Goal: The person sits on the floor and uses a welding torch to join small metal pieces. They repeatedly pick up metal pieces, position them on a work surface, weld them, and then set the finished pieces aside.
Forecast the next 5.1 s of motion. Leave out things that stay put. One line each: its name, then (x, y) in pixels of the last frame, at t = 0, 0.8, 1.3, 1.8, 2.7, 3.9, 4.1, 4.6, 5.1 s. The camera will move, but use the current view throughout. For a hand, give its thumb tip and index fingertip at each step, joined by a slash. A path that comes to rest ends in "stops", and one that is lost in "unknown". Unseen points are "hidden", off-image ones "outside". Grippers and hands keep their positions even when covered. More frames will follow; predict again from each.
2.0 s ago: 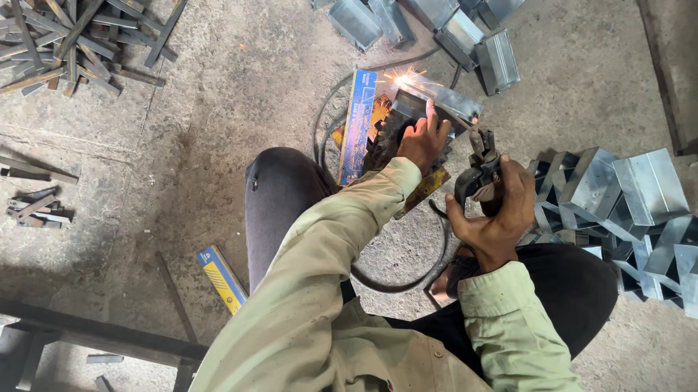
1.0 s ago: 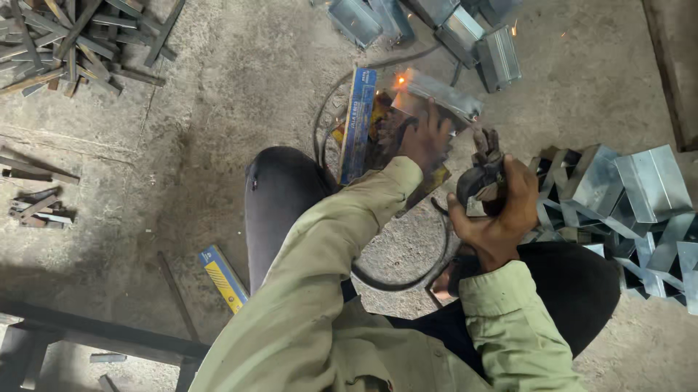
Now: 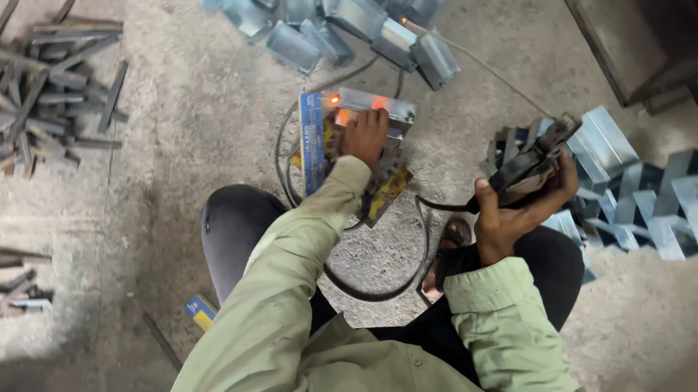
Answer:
welding electrode holder with rod: (528, 169) (652, 276) outside outside (603, 225) (519, 197) (517, 195) (523, 192) (529, 195)
galvanized metal box piece: (551, 139) (551, 139) (551, 139) (559, 157) (384, 136) (397, 132) stops
left hand: (378, 128)/(377, 114) (337, 94)/(333, 88) (517, 166)/(529, 141) (579, 167)/(600, 155) (380, 121)/(386, 115) (341, 103)/(346, 96) (343, 104)/(349, 97) (343, 104)/(349, 96) (327, 93)/(333, 79)
right hand: (480, 183)/(557, 161) (647, 274)/(672, 275) outside outside (551, 225)/(637, 213) (482, 211)/(544, 180) (483, 210)/(543, 179) (488, 207)/(548, 176) (485, 208)/(554, 177)

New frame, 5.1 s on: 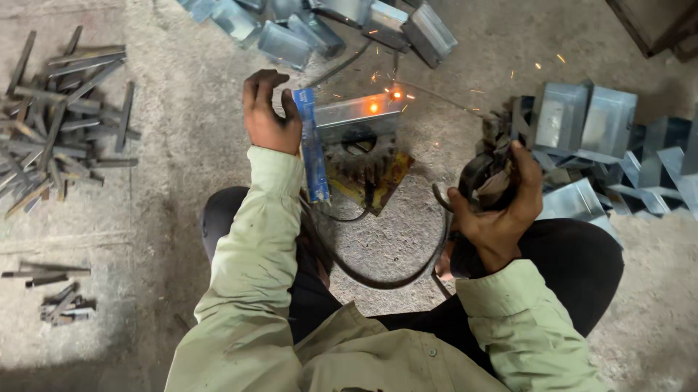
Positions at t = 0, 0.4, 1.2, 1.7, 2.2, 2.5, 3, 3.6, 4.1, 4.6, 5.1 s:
welding electrode holder with rod: (493, 169) (420, 180) (412, 181) (416, 180) (448, 172) (503, 164) (519, 171) (507, 177) (478, 171) (484, 168) (481, 162)
galvanized metal box piece: (358, 118) (358, 118) (358, 118) (358, 118) (358, 118) (360, 125) (353, 115) (349, 96) stops
left hand: (283, 95)/(284, 80) (233, 96)/(226, 83) (231, 99)/(223, 82) (235, 98)/(226, 82) (243, 95)/(226, 75) (360, 125)/(359, 99) (374, 128)/(362, 104) (351, 105)/(353, 96) (345, 112)/(353, 97) stops
right hand: (452, 189)/(513, 147) (403, 202)/(429, 158) (396, 203)/(419, 160) (401, 203)/(424, 162) (420, 193)/(463, 149) (459, 181)/(529, 147) (474, 190)/(548, 158) (467, 192)/(534, 156) (447, 187)/(496, 148) (453, 185)/(504, 144) (452, 182)/(501, 141)

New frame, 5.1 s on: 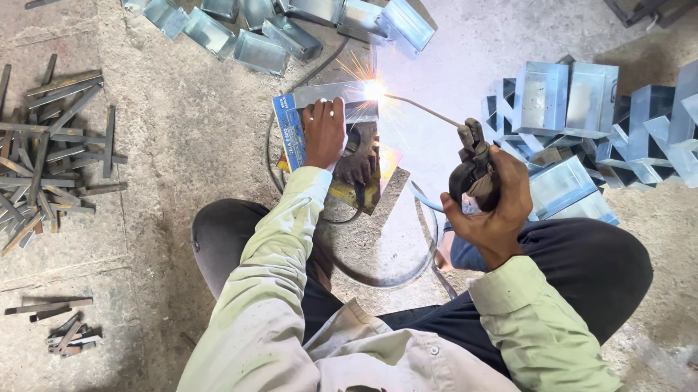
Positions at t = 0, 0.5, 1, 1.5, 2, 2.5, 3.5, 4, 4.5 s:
welding electrode holder with rod: (474, 169) (475, 168) (493, 166) (373, 173) (363, 166) (364, 165) (369, 161) (470, 147) (659, 199)
left hand: (335, 121)/(338, 103) (339, 119)/(340, 104) (343, 121)/(344, 104) (355, 126)/(362, 102) (358, 130)/(364, 105) (360, 133)/(363, 105) (357, 123)/(353, 101) (330, 107)/(329, 100) outside
right hand: (446, 190)/(493, 147) (447, 190)/(493, 148) (452, 185)/(515, 146) (364, 196)/(380, 152) (357, 193)/(369, 147) (356, 191)/(366, 145) (358, 187)/(373, 142) (430, 170)/(495, 132) (654, 206)/outside

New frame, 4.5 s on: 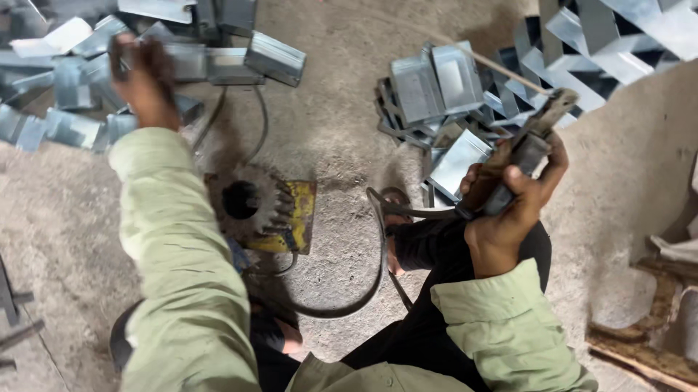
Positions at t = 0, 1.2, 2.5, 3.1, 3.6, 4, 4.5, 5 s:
welding electrode holder with rod: (515, 161) (479, 150) (342, 216) (349, 213) (342, 207) (343, 205) (329, 217) (276, 243)
galvanized metal box piece: (417, 90) (246, 201) (215, 205) (218, 201) (215, 199) (212, 197) (232, 205) (197, 225)
left hand: (167, 58)/(167, 59) (248, 147)/(240, 151) (270, 234)/(244, 206) (269, 221)/(250, 212) (267, 221)/(255, 207) (264, 217)/(257, 207) (294, 211)/(284, 200) (294, 234)/(284, 228)
right hand: (509, 172)/(549, 133) (474, 157)/(507, 118) (330, 245)/(337, 192) (335, 236)/(344, 184) (334, 236)/(337, 188) (334, 232)/(337, 194) (312, 244)/(320, 195) (277, 268)/(263, 223)

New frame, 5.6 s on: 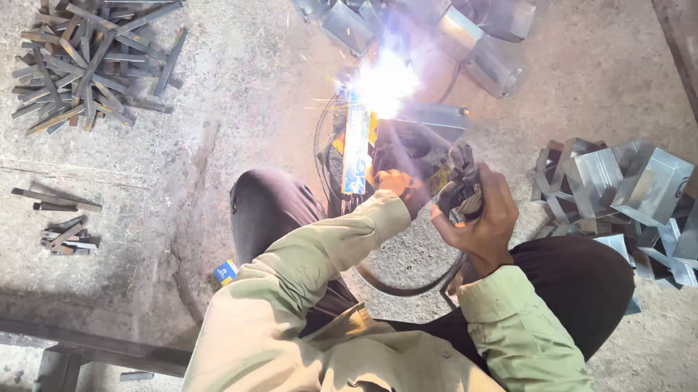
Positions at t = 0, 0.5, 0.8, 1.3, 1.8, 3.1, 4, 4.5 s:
welding electrode holder with rod: (462, 185) (536, 185) (540, 197) (553, 205) (556, 205) (538, 209) (551, 208) (454, 185)
galvanized metal box piece: (423, 124) (421, 125) (409, 100) (413, 123) (426, 112) (427, 111) (423, 111) (412, 113)
left hand: (408, 205)/(409, 191) (423, 133)/(434, 101) (409, 121)/(413, 117) (398, 124)/(395, 98) (404, 119)/(409, 111) (398, 139)/(408, 110) (399, 138)/(406, 111) (411, 137)/(408, 114)
right hand: (437, 204)/(473, 165) (492, 196)/(550, 169) (497, 204)/(564, 179) (511, 211)/(575, 187) (510, 216)/(581, 188) (504, 221)/(561, 186) (509, 215)/(575, 186) (430, 201)/(467, 159)

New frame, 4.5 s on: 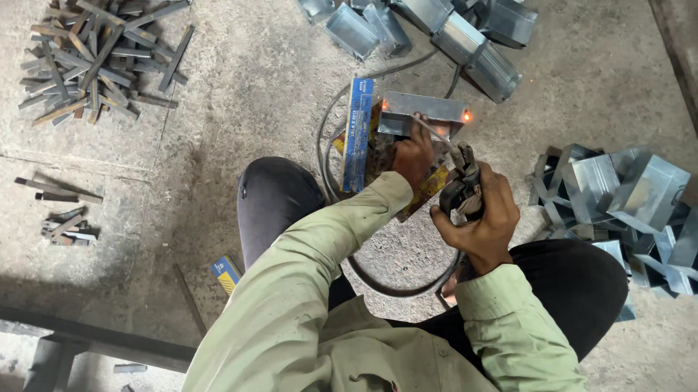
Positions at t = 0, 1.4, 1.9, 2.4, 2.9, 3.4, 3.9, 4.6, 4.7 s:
welding electrode holder with rod: (462, 187) (527, 189) (597, 206) (679, 298) outside outside (696, 271) (533, 207) (529, 204)
galvanized metal box piece: (597, 265) (597, 265) (597, 265) (597, 265) (597, 265) (590, 265) (436, 149) (408, 120) (407, 118)
left hand: (419, 141)/(418, 117) (423, 139)/(424, 117) (415, 103)/(417, 95) outside (565, 259)/(589, 253) (553, 267)/(555, 267) (428, 147)/(408, 130) (386, 158)/(401, 123) (391, 168)/(403, 139)
right hand: (437, 204)/(477, 162) (484, 198)/(540, 169) (545, 210)/(619, 190) (644, 292)/(696, 281) (657, 288)/outside (665, 277)/outside (655, 267)/outside (495, 217)/(554, 183) (493, 215)/(550, 179)

